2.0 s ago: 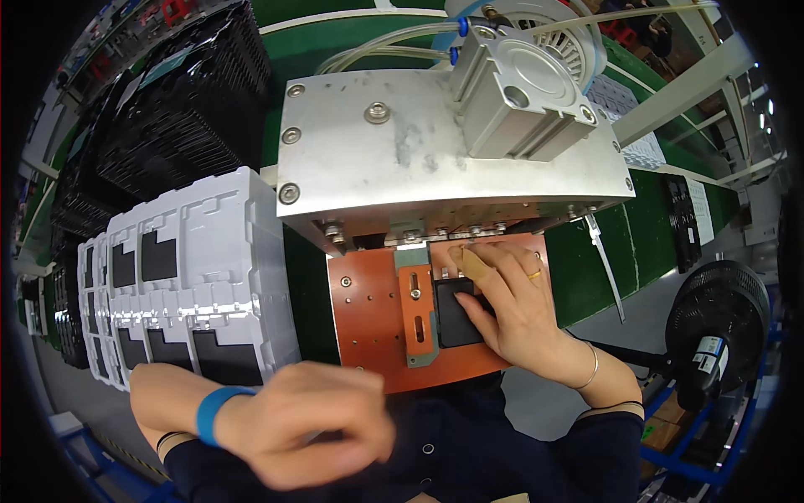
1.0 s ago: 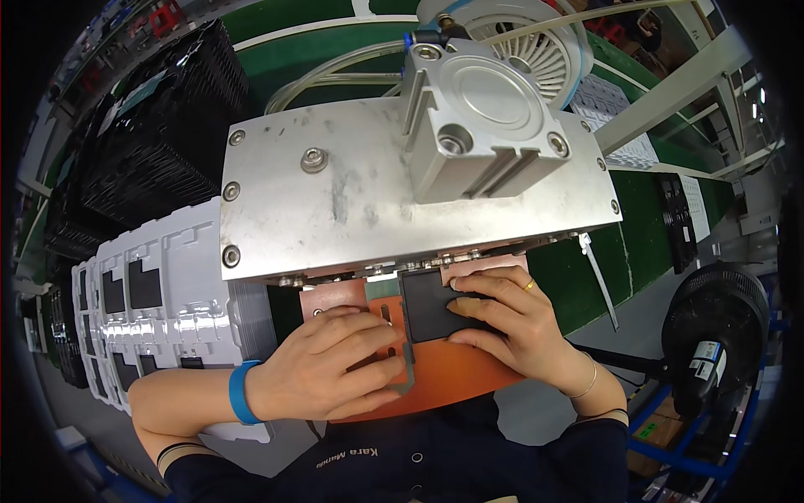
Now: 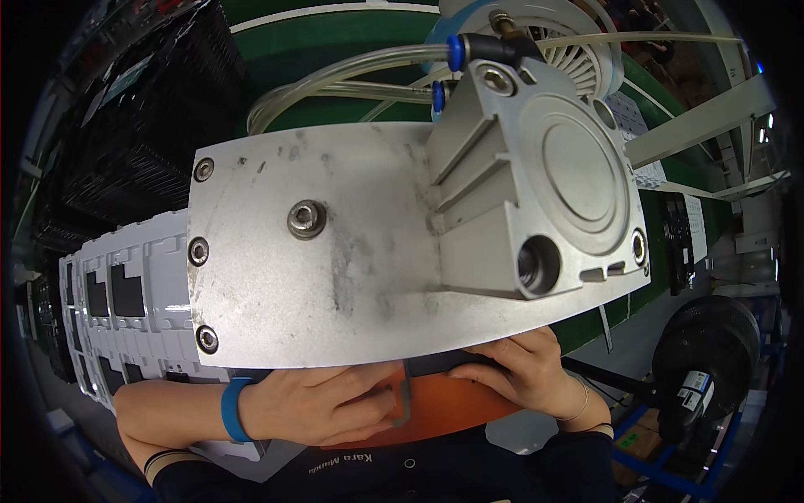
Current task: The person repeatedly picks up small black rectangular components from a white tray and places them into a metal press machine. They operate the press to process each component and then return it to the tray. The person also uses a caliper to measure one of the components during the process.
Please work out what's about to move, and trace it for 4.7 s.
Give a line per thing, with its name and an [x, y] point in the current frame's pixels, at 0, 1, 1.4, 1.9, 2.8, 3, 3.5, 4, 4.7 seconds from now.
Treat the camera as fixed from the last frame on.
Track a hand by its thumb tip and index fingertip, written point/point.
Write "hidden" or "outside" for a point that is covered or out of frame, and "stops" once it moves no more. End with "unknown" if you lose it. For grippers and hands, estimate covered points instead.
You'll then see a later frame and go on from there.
black L-shaped flat component: [437, 363] [438, 365] [438, 367] [438, 338] [192, 372] [151, 291] [174, 290] stops
black L-shaped flat component: [127, 293] [127, 293] [127, 293] [127, 293] [127, 293] [127, 293] [127, 293] [135, 279] [409, 430]
black L-shaped flat component: [133, 373] [133, 373] [133, 373] [133, 373] [133, 373] [133, 373] [133, 373] [163, 393] [196, 346]
left hand: [384, 424]/[379, 402] [381, 425]/[381, 401] [381, 424]/[381, 401] [382, 417]/[384, 398] [177, 350]/[181, 350] [142, 275]/[145, 283] [149, 362]/[137, 370] [162, 367]/[152, 373] [214, 295]/[192, 302]
right hand: [453, 376]/[460, 343] [454, 375]/[464, 344] [454, 374]/[464, 345] [456, 373]/[462, 347] [506, 360]/[517, 348] [486, 366]/[495, 357] [265, 421]/[237, 410] [137, 277]/[127, 254] [440, 416]/[443, 405]

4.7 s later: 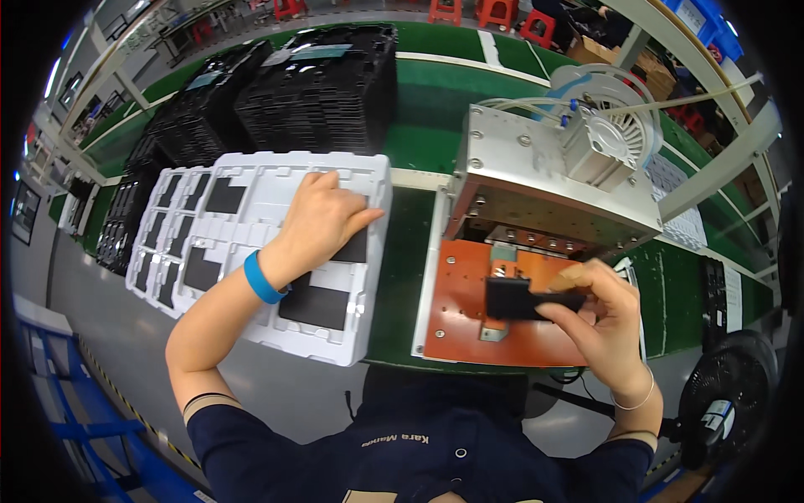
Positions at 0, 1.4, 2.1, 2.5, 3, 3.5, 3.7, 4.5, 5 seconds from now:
black L-shaped flat component: [528, 301] [530, 319] [537, 318] [535, 288] [532, 285] [531, 297] [531, 301] stops
left hand: [374, 217]/[351, 217] [483, 385]/[503, 336] [482, 383]/[507, 332] [488, 363]/[516, 307] [491, 361]/[513, 312] [491, 362]/[516, 315] [488, 363]/[513, 318] stops
right hand: [542, 308]/[551, 283] [530, 306]/[530, 281] [541, 327]/[555, 289] [537, 322]/[547, 291] [537, 320]/[545, 289] [537, 325]/[545, 297] stops

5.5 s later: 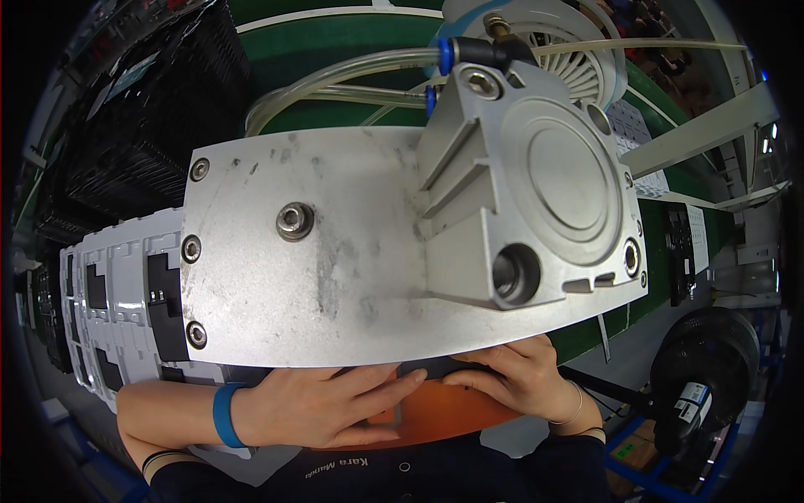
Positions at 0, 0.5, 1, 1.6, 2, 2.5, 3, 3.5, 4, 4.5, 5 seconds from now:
black L-shaped flat component: [435, 366] [435, 360] [446, 348] [110, 281] [135, 277] [126, 290] stops
black L-shaped flat component: [170, 334] [170, 334] [170, 334] [170, 334] [180, 325] [384, 417] [438, 399] [431, 393] [440, 385] [434, 345] [436, 358]
left hand: [387, 438]/[413, 384] [390, 436]/[411, 382] [390, 422]/[418, 377] [100, 288]/[95, 254] [139, 302]/[124, 266] [126, 338]/[120, 308] [392, 443]/[417, 407] [394, 447]/[418, 403] [394, 456]/[420, 399] [397, 445]/[417, 376] [395, 447]/[417, 383]
right hand: [447, 383]/[456, 353] [449, 381]/[457, 355] [461, 373]/[470, 350] [269, 410]/[229, 374] [215, 341]/[192, 315] [423, 419]/[411, 407] [443, 363]/[435, 347] [439, 361]/[420, 343] [455, 404]/[459, 373] [450, 377]/[457, 347] [451, 381]/[458, 354]

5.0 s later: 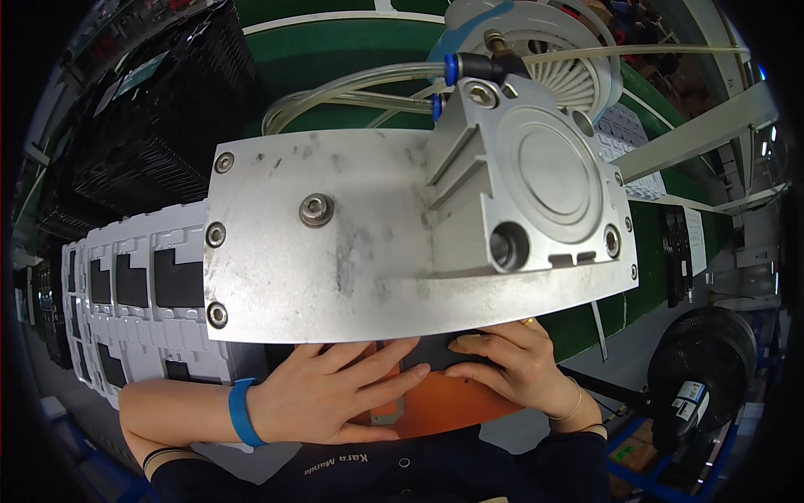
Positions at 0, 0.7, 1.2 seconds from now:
black L-shaped flat component: [436, 351] [435, 352] [422, 394]
left hand: [396, 440]/[417, 376] [394, 438]/[415, 377] [391, 415]/[390, 354]
right hand: [450, 375]/[457, 348] [452, 376]/[460, 355] [447, 399]/[474, 376]

